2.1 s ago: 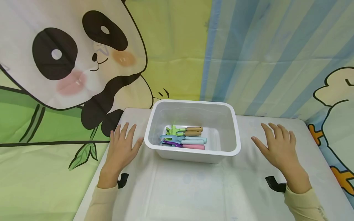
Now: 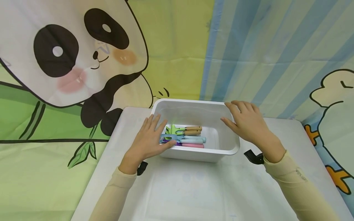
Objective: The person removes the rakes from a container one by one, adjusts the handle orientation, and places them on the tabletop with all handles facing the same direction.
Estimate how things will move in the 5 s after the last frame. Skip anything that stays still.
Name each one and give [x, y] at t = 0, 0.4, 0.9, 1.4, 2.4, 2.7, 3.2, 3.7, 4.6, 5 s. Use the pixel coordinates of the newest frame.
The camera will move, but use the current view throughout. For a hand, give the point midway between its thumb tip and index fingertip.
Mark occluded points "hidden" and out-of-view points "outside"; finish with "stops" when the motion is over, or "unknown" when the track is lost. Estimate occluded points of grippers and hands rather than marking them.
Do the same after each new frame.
light blue toy rake: [183, 139] [183, 139] [183, 139] [183, 139] [183, 139] [183, 139] [183, 139] [182, 139] [184, 134] [187, 130]
right hand: [224, 112] [215, 109] [201, 108] [189, 114] [179, 129] [180, 134] [184, 143] [183, 143] [186, 137] [189, 132]

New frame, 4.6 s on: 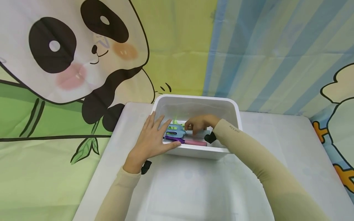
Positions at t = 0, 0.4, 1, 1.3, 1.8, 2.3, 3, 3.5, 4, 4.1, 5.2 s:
light blue toy rake: [186, 132] [189, 128] [194, 124] [197, 122] [203, 115] [220, 108] [249, 108] [255, 116] [251, 126] [250, 128] [246, 133]
right hand: [188, 134] [192, 130] [195, 128] [198, 125] [204, 118] [221, 111] [250, 112] [256, 120] [250, 129] [250, 131] [245, 135]

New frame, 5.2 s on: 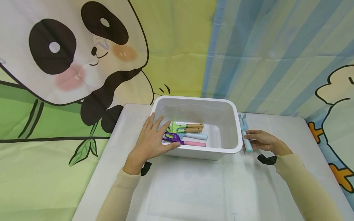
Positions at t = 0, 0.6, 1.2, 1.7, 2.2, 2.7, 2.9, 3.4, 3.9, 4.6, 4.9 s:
right hand: [243, 136] [244, 137] [245, 137] [248, 129] [246, 113] [227, 105] [216, 104] [196, 112] [184, 120] [184, 135] [185, 143]

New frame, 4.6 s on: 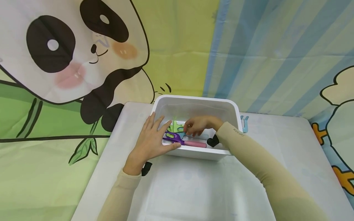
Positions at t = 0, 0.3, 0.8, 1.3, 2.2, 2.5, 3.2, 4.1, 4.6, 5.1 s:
purple rake with pink handle: [184, 142] [184, 142] [185, 144] [185, 143] [185, 136] [187, 133] [193, 124] [203, 119] [216, 116] [231, 116]
right hand: [185, 135] [186, 143] [185, 147] [187, 146] [187, 141] [189, 137] [196, 130] [206, 125] [219, 123] [234, 123]

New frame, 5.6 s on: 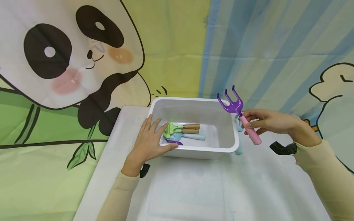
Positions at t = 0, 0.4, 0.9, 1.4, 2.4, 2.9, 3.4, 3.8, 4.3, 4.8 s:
purple rake with pink handle: [241, 117] [253, 123] [260, 130] [259, 135] [255, 135] [255, 135] stops
right hand: [244, 123] [254, 129] [261, 135] [259, 139] [255, 140] [256, 139] [257, 140] [256, 131] [250, 119] [234, 107]

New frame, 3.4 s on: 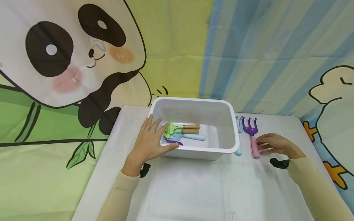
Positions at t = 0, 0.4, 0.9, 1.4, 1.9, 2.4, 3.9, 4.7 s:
green rake with wooden handle: [183, 131] [183, 131] [183, 131] [183, 131] [183, 131] [183, 131] [183, 132] [185, 138]
right hand: [257, 141] [256, 132] [250, 120] [235, 108] [208, 106] [186, 112] [185, 135] [189, 138]

